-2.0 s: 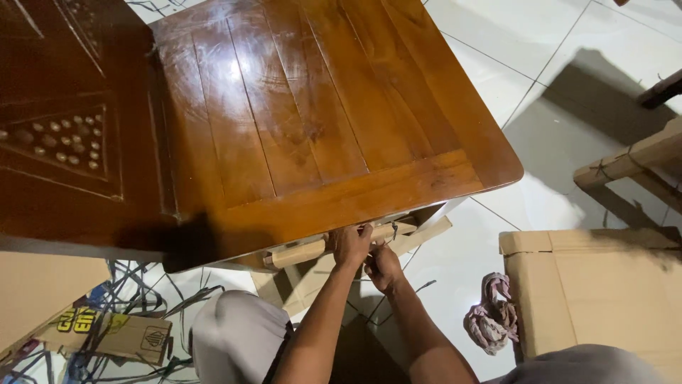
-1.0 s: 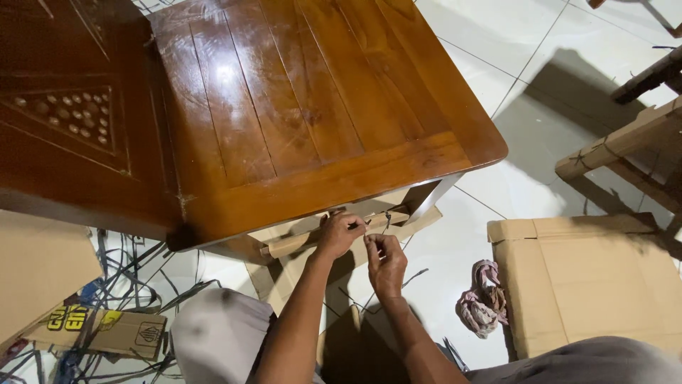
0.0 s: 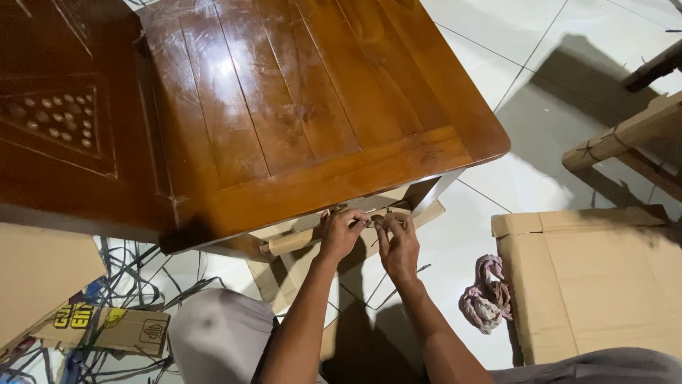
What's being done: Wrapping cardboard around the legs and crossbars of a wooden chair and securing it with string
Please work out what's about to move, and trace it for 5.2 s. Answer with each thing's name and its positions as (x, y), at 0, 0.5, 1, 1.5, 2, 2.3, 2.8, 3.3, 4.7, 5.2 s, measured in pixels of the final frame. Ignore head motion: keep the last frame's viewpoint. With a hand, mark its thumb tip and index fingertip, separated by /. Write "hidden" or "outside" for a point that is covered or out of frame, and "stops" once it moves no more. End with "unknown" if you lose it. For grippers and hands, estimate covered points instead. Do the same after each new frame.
left hand: (365, 223)/(366, 222) (365, 226)/(367, 224) (366, 222)/(369, 220) (362, 213)/(366, 214) (366, 218)/(366, 217) (358, 208)/(361, 213) (358, 206)/(359, 214) (356, 208)/(358, 210) (362, 218)/(366, 214) (363, 223)/(363, 219)
right hand: (376, 226)/(376, 224) (374, 226)/(375, 224) (375, 226)/(375, 227) (376, 224)/(371, 232) (376, 225)/(372, 229) (374, 235)/(371, 240) (373, 241)/(367, 232) (370, 246)/(364, 243) (368, 219)/(368, 222) (368, 218)/(369, 219)

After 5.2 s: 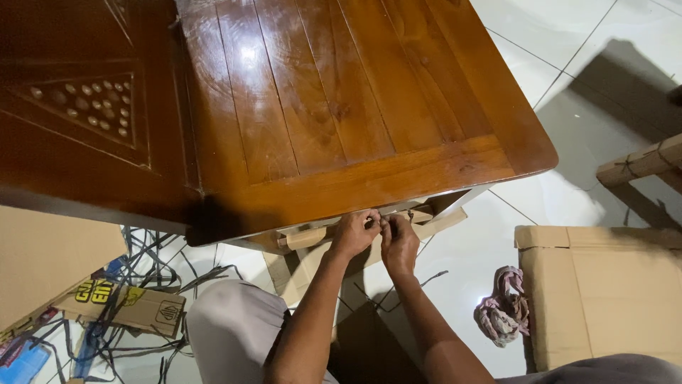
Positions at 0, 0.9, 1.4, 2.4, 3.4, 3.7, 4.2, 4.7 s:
short black string: (382, 220) (381, 221) (380, 223) (381, 226) (376, 235) (377, 220) stops
right hand: (384, 220)/(386, 221) (382, 225)/(382, 227) (382, 226)/(380, 227) (381, 235)/(379, 236) (372, 255)/(370, 258) (360, 274)/(360, 277) (370, 344)/(368, 341) (384, 252)/(389, 233)

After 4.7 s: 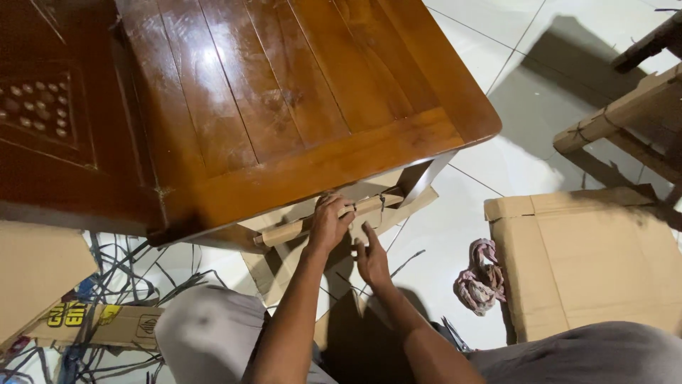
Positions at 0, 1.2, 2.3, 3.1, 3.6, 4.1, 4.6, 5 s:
short black string: (405, 263) (405, 263) (409, 261) (403, 256) (399, 245) (370, 243) (324, 242) (311, 234)
left hand: (354, 215)/(351, 204) (353, 215)/(351, 207) (349, 224)/(341, 217) (360, 269)/(359, 263) (357, 253)/(359, 247) (318, 226)/(315, 217) stops
right hand: (361, 243)/(364, 225) (341, 261)/(332, 260) (383, 282)/(387, 275) (397, 268)/(400, 270) (394, 248)/(395, 246) (374, 250)/(373, 254) (339, 241)/(337, 250) (332, 229)/(329, 233)

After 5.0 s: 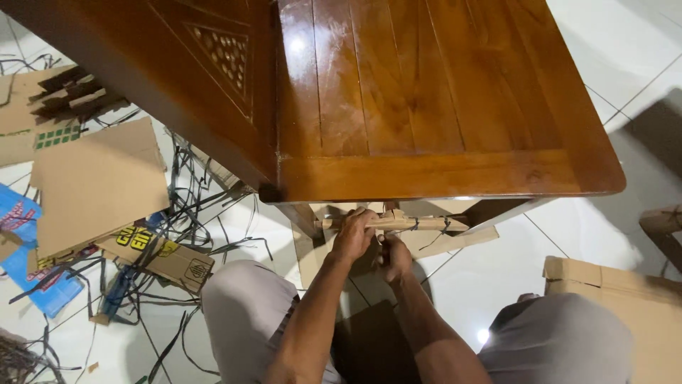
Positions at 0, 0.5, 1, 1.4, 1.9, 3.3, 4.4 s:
short black string: (378, 237) (377, 237) (380, 238) (377, 237) (376, 226) (380, 219) (379, 217)
left hand: (373, 229)/(378, 222) (374, 231)/(377, 225) (378, 230)/(377, 220) (371, 211)/(371, 226) (376, 210)/(375, 215) (376, 222)/(378, 220) (379, 221)/(374, 218)
right hand: (385, 236)/(382, 239) (380, 231)/(377, 238) (376, 233)/(376, 238) (372, 233)/(374, 240) (380, 235)/(373, 235) (382, 218)/(387, 214) (385, 222)/(386, 228)

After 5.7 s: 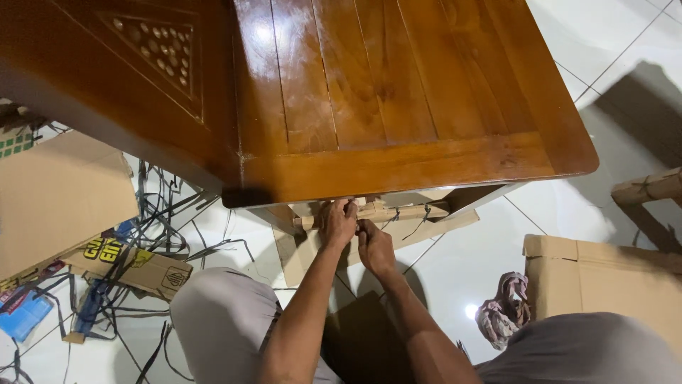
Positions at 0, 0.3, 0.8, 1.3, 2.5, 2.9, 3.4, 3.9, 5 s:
left hand: (351, 203)/(352, 202) (349, 202)/(350, 202) (348, 205)/(350, 205) (354, 216)/(351, 215) (352, 218)/(354, 215) (353, 218)/(353, 215) (354, 219)/(354, 216) stops
right hand: (364, 232)/(357, 230) (363, 241)/(357, 240) (366, 239)/(359, 231) (360, 223)/(356, 221) (356, 215)/(364, 215) stops

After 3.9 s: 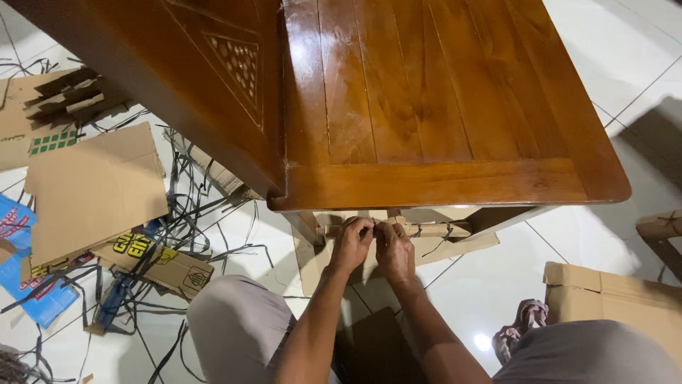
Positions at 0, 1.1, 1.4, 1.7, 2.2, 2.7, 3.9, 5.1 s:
short black string: (375, 226) (377, 228) (377, 229) (375, 229) (378, 236) (377, 241) (374, 230) (374, 230)
left hand: (371, 231)/(373, 228) (372, 232)/(372, 233) (374, 234)/(373, 234) (370, 231)/(373, 231) (374, 229)/(377, 229) (373, 230)/(377, 230) (374, 273)/(381, 269) (386, 284)/(388, 281)
right hand: (379, 234)/(377, 233) (376, 231)/(381, 231) (376, 232)/(379, 231) (377, 234)/(378, 235) (384, 246)/(382, 247) (380, 251)/(381, 254) (435, 289)/(448, 289) (390, 291)/(389, 291)

